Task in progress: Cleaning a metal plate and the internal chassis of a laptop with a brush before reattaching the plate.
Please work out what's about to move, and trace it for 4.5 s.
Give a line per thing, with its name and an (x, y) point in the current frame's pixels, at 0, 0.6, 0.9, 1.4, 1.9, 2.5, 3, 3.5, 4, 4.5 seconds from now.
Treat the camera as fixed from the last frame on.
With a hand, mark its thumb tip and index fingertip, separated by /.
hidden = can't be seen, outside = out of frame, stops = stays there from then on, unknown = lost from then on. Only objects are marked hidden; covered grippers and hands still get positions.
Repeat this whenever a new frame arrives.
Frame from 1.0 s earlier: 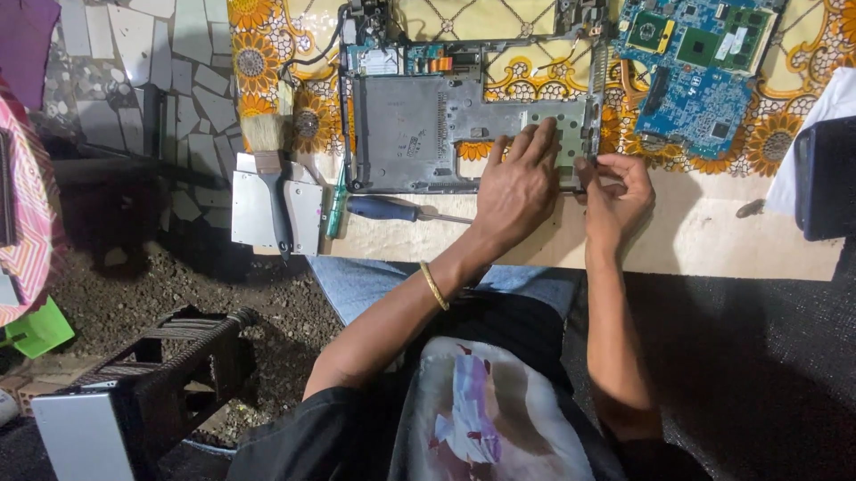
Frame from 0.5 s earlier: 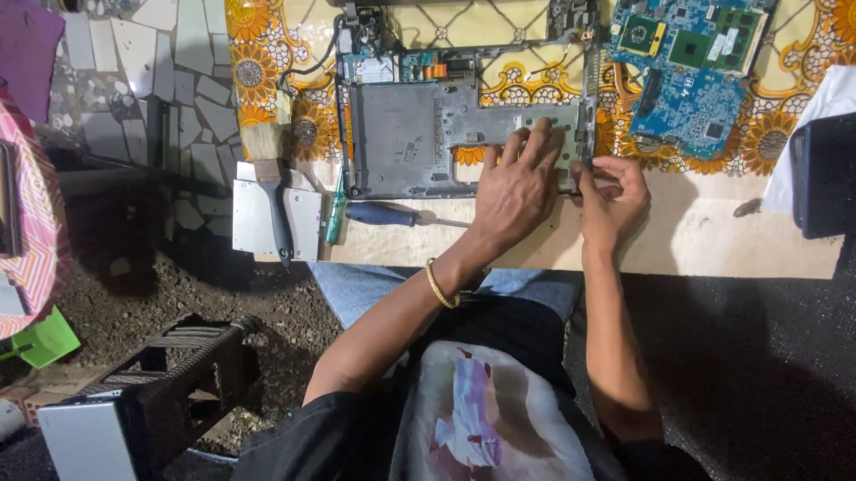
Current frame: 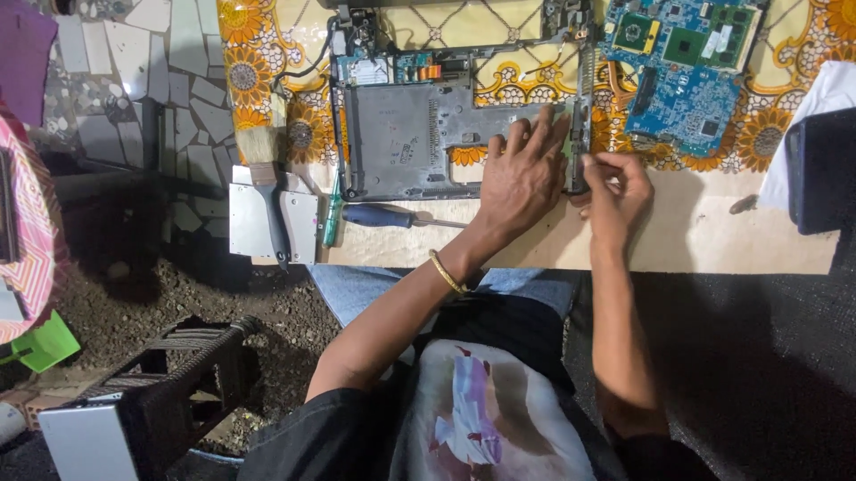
blue-handled screwdriver: (401, 219) (401, 219) (401, 219) (401, 219) (401, 219) (401, 219) (401, 219) (403, 231) (405, 240) (404, 240)
left hand: (557, 159)/(566, 120) (568, 159)/(569, 115) (569, 157)/(569, 117) (559, 186)/(560, 142) (553, 196)/(555, 154) (486, 238)/(491, 219) (377, 278)/(376, 270) (384, 238)/(382, 228) (381, 250)/(382, 229) (380, 255)/(382, 237)
right hand: (588, 157)/(598, 156) (585, 90)/(603, 80) (583, 93)/(596, 94) (583, 96)/(597, 96) (647, 73)/(653, 72) (668, 204)/(669, 204) (629, 221)/(639, 221) (638, 215)/(641, 219) (651, 216)/(650, 214) (668, 215)/(689, 219)

